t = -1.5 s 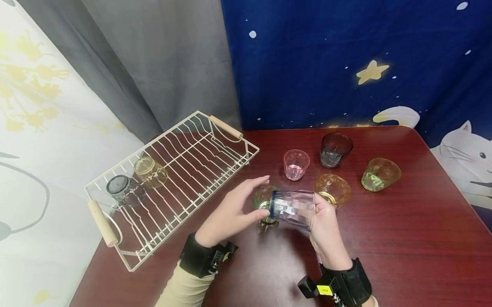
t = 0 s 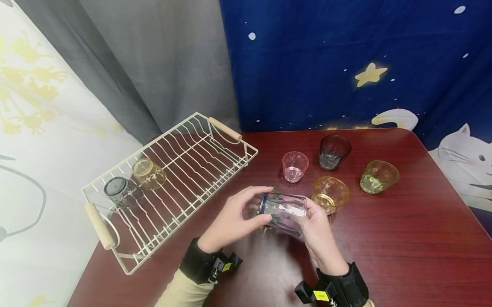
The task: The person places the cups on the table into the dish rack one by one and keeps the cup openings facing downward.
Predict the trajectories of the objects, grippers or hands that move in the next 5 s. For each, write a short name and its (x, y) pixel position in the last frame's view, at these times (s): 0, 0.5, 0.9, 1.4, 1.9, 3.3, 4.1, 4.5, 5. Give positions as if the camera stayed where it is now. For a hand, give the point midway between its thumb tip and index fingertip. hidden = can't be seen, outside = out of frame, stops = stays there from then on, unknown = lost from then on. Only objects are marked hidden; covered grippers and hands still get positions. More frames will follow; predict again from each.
translucent blue cup: (283, 212) (280, 209) (272, 203) (259, 193) (245, 184) (214, 167) (195, 157) (190, 154) (183, 150)
left hand: (276, 203) (272, 199) (265, 192) (253, 184) (244, 176) (217, 160) (198, 148) (190, 145) (185, 141)
right hand: (288, 205) (290, 202) (295, 203) (300, 200) (310, 195) (323, 194) (319, 199) stops

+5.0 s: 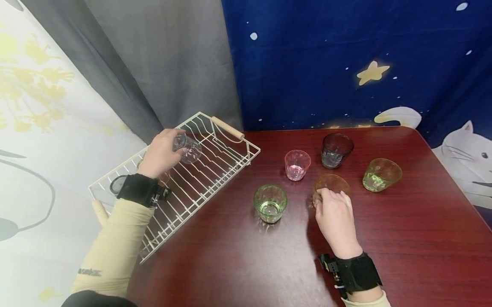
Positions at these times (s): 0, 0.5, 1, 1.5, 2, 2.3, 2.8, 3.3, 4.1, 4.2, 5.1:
translucent blue cup: (187, 148) (180, 151) (179, 152) (178, 155) stops
tall translucent amber cup: (331, 192) (331, 192) (331, 192) (331, 192) (331, 192) (329, 192) (328, 194) (329, 188) (325, 184) (324, 184) (308, 182)
left hand: (188, 140) (182, 143) (181, 146) (181, 147) (182, 146) (182, 147) (181, 145) (187, 141) (212, 146) (214, 147) (239, 167)
right hand: (322, 198) (322, 198) (322, 198) (322, 198) (322, 198) (322, 198) (325, 194) (328, 191) (329, 188) (329, 189) (322, 191)

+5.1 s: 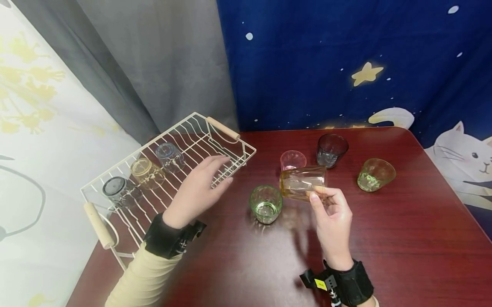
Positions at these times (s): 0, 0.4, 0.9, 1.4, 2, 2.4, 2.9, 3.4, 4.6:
tall translucent amber cup: (304, 182) (298, 184) (291, 187) (287, 188) (285, 188) (281, 188) (280, 187) (274, 181) (248, 153)
left hand: (235, 168) (250, 174) (265, 181) (275, 183) (273, 180) (270, 180) (269, 178) (268, 174) (249, 146)
right hand: (317, 192) (313, 193) (308, 195) (304, 197) (301, 198) (297, 198) (297, 197) (292, 197) (281, 192)

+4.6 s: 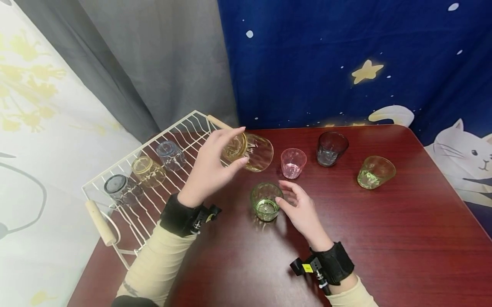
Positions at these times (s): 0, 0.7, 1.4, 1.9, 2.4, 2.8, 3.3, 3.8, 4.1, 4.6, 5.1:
tall translucent amber cup: (248, 151) (228, 142) (215, 141) (207, 139) (201, 138) (198, 135) stops
tall translucent green cup: (267, 201) (267, 201) (270, 203) (271, 205) (271, 207) (270, 207) (270, 207) (270, 209) (270, 209) (271, 209) (276, 207)
left hand: (249, 144) (232, 134) (218, 131) (209, 130) (202, 129) (199, 128) (197, 128) (195, 127) (196, 127) stops

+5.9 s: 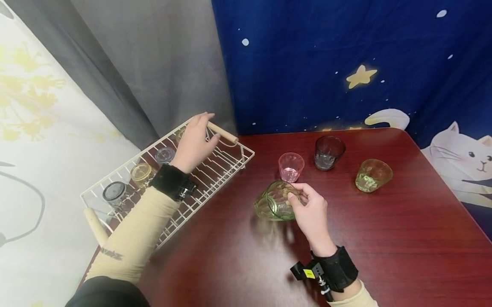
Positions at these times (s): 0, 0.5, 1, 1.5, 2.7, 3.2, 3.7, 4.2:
left hand: (220, 124) (233, 138) (247, 157) (257, 169) (267, 186) (266, 187) (262, 186) (257, 183)
right hand: (294, 189) (296, 188) (296, 186) (299, 185) (291, 187) (288, 188) (283, 192) (280, 192)

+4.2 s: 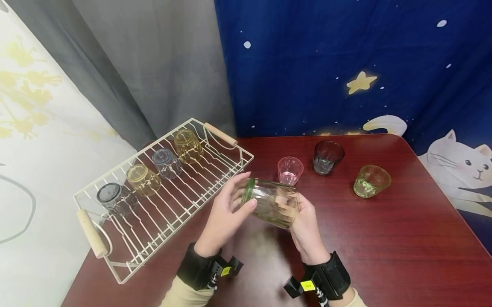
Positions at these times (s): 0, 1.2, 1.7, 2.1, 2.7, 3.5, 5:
tall translucent green cup: (271, 202) (266, 203) (257, 199) (243, 195) (223, 188) (189, 187) (149, 207)
left hand: (258, 187) (254, 185) (246, 183) (234, 181) (213, 176) (181, 177) (145, 197)
right hand: (280, 196) (284, 200) (293, 191) (306, 185) (318, 176) (348, 164) (366, 162)

